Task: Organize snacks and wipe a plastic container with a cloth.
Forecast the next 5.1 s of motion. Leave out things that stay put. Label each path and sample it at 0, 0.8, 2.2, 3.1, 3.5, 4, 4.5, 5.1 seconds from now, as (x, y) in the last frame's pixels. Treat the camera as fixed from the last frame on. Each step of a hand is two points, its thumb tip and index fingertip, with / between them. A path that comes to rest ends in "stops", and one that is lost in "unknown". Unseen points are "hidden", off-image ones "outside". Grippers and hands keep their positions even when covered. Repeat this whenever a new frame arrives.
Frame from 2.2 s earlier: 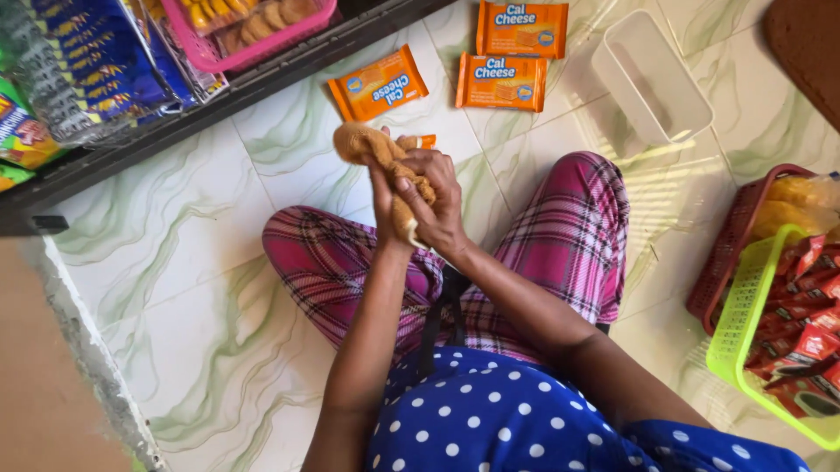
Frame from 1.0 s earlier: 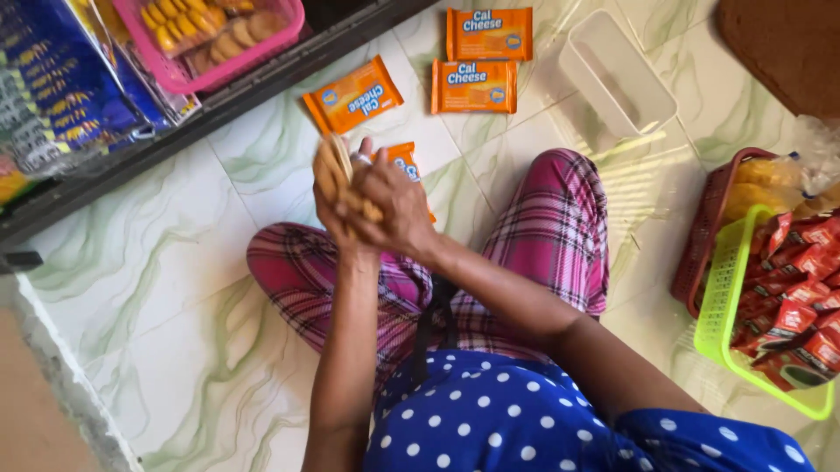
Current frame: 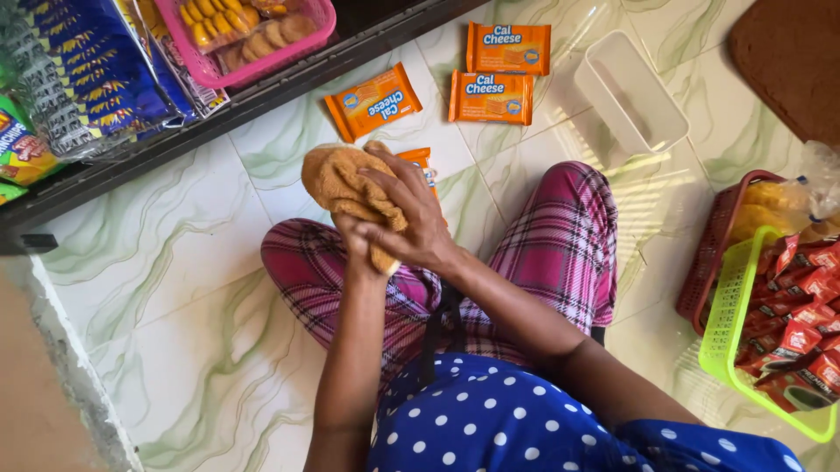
brown cloth: (352, 190) (364, 181) (382, 147) (424, 165) stops
small purple snack packet: hidden hidden hidden (295, 60) outside (282, 13) (248, 12) (248, 12)
white rectangular plastic container: (629, 94) (629, 94) (629, 94) (629, 94) (629, 94) (629, 94) (629, 94) (618, 64)
left hand: (338, 182)/(365, 159) (376, 184)/(371, 165) (375, 170)/(358, 137) (286, 96)/(261, 57) (245, 7)/outside (250, 25)/outside (387, 75)/(396, 38) (498, 186)/(525, 156)
right hand: (357, 224)/(365, 172) (373, 205)/(367, 166) (410, 170)/(414, 142) (330, 53)/(329, 14) outside (305, 6)/(311, 5) (412, 79)/(412, 57) (602, 108)/(599, 90)

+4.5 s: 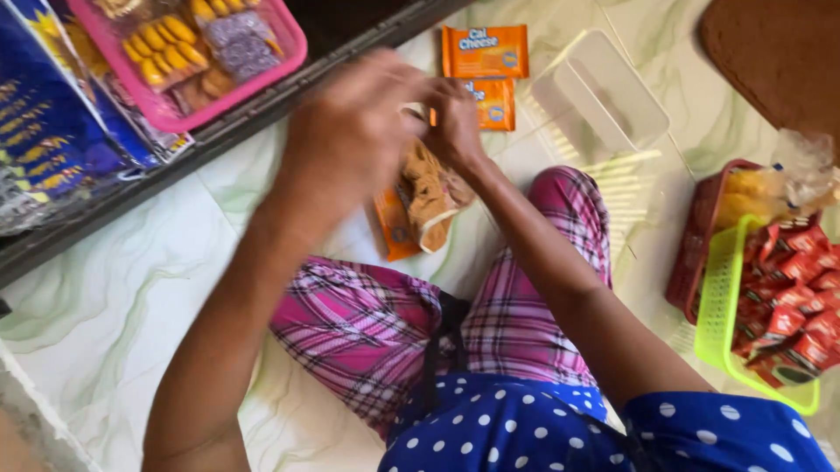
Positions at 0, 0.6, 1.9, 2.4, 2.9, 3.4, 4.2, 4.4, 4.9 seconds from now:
brown cloth: (427, 194) (427, 194) (427, 194) (427, 194) (427, 194) (427, 194) (432, 192) (391, 208) (408, 167)
white rectangular plastic container: (601, 96) (615, 87) (400, 201) (369, 199) (365, 200) (353, 194) (344, 211) (348, 215) (380, 222)
small wrapper scrap: outside outside outside outside (473, 62) (499, 108) (503, 133) (504, 140) (508, 164)
left hand: (407, 120)/(419, 83) (550, 246)/(580, 214) (309, 216)/(374, 198) (330, 230)/(354, 212) (329, 233)/(350, 215) (314, 229)/(335, 208) (314, 240)/(334, 216) (320, 224)/(353, 208) (359, 231)/(372, 207)
right hand: (415, 111)/(415, 88) (599, 130)/(595, 111) (445, 207)/(431, 205) (438, 57)/outside outside (500, 94)/(497, 92) (450, 188)/(433, 145) (469, 222)/(445, 170) (382, 221)/(382, 198)

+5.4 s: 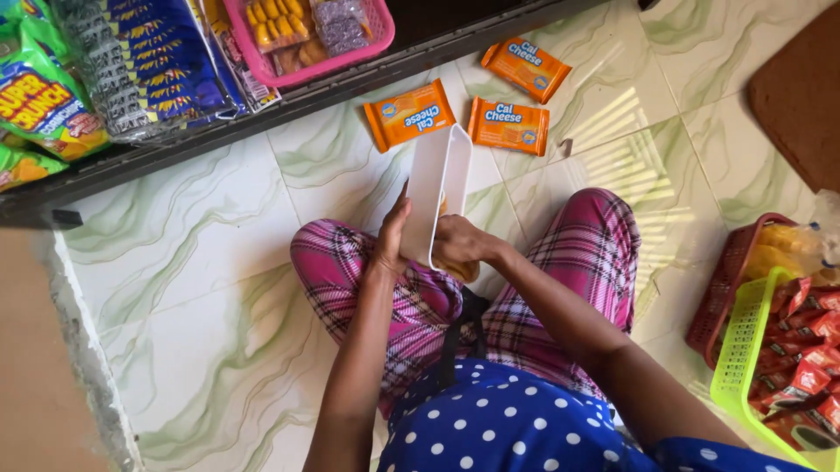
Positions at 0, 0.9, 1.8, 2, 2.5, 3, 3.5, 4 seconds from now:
brown cloth: (457, 256) (475, 107) (450, 221) (459, 240) (445, 187) (456, 213) (443, 223) (543, 161)
white rectangular plastic container: (437, 194) (430, 194) (431, 184) (440, 195) (439, 192) (427, 193) (424, 179) (465, 203)
left hand: (407, 199)/(416, 177) (395, 189)/(427, 178) (406, 188)/(421, 170) (411, 193)/(428, 179) (403, 193)/(425, 183) (402, 192)/(415, 176) (402, 194)/(417, 183) (389, 195)/(408, 182)
right hand: (432, 246)/(418, 236) (483, 170)/(471, 158) (434, 257)/(426, 241) (450, 246)/(442, 249) (435, 234)/(431, 182) (422, 244)/(418, 190) (419, 251)/(415, 233) (543, 202)/(523, 159)

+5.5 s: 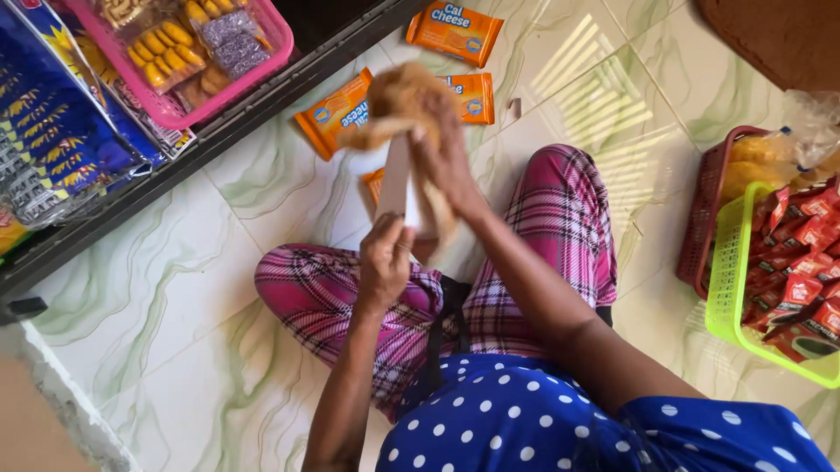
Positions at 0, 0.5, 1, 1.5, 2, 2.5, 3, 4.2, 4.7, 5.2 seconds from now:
brown cloth: (404, 111) (502, 186) (454, 198) (445, 161) (448, 151) (419, 172) (508, 150) (394, 156) (413, 147) (463, 143)
white rectangular plastic container: (400, 184) (456, 113) (345, 94) (391, 138) (403, 212) (377, 240) (374, 180) (370, 184) (363, 156) (419, 179)
left hand: (411, 225)/(406, 234) (471, 230)/(462, 224) (442, 197)/(444, 168) (423, 207)/(411, 226) (356, 244)/(365, 260) (276, 255)/(312, 273) (220, 227)/(273, 238) (381, 192)/(367, 164) (405, 210)/(392, 209) (438, 249)/(428, 242)
right hand: (413, 132)/(425, 99) (458, 88)/(446, 85) (459, 126)/(429, 139) (426, 135)/(412, 131) (434, 120)/(430, 127) (417, 140)/(448, 144) (418, 133)/(446, 145) (390, 174)/(390, 149) (423, 161)/(384, 130) (422, 107)/(428, 82)

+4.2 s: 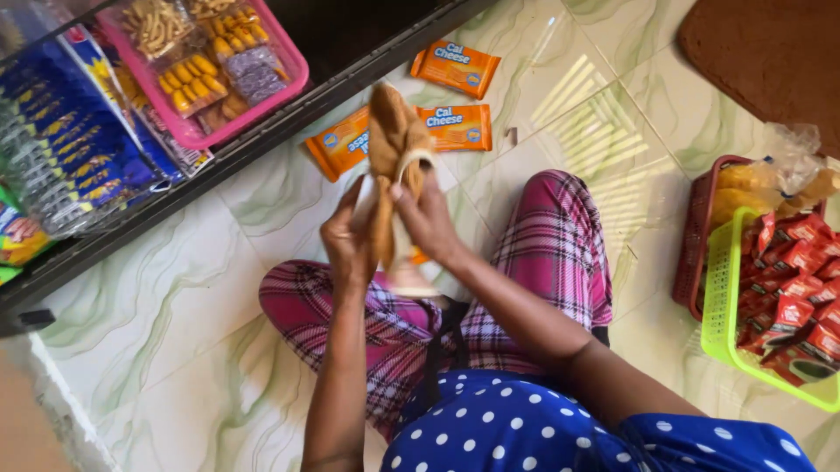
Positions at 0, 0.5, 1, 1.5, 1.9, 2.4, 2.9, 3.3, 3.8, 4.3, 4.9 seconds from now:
brown cloth: (398, 170) (415, 163) (462, 161) (418, 205) (455, 163) (503, 180) (493, 202) (428, 218) (408, 241) (444, 185) (441, 218)
white rectangular plastic container: (375, 197) (369, 169) (421, 187) (370, 127) (417, 198) (409, 179) (455, 130) (362, 143) (377, 129) (402, 200) (370, 183)
left hand: (385, 204)/(373, 178) (408, 219)/(396, 219) (439, 250)/(430, 246) (390, 168)/(389, 164) (437, 222)/(414, 238) (332, 215)/(350, 248) (356, 203)/(349, 186) (404, 191)/(324, 154) (349, 191)/(339, 138) (402, 220)/(368, 171) (366, 210)/(335, 167)
right hand: (395, 186)/(394, 165) (424, 175)/(389, 148) (424, 128)/(429, 107) (411, 183)/(403, 170) (423, 177)/(421, 151) (469, 167)/(457, 151) (436, 165)/(426, 165) (426, 157)/(416, 171) (415, 213)/(397, 217) (388, 223)/(381, 212) (440, 214)/(428, 203)

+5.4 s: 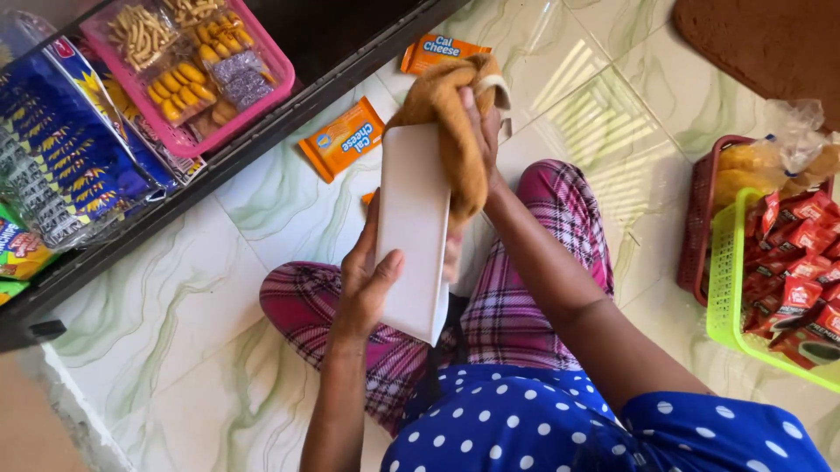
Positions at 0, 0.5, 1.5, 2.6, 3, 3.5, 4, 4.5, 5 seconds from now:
brown cloth: (457, 125) (440, 114) (443, 181) (468, 243) (476, 244) stops
white rectangular plastic container: (413, 229) (414, 216) (377, 161) (321, 166) (397, 99) outside outside outside outside
left hand: (399, 252)/(380, 197) (415, 254)/(383, 198) (395, 230)/(364, 187) (298, 205)/(284, 178) (377, 171)/(352, 138) (365, 207)/(345, 185) stops
right hand: (446, 120)/(436, 101) (417, 144)/(415, 128) (447, 135)/(433, 129) (480, 266)/(484, 253) (449, 181)/(449, 173) outside outside outside outside

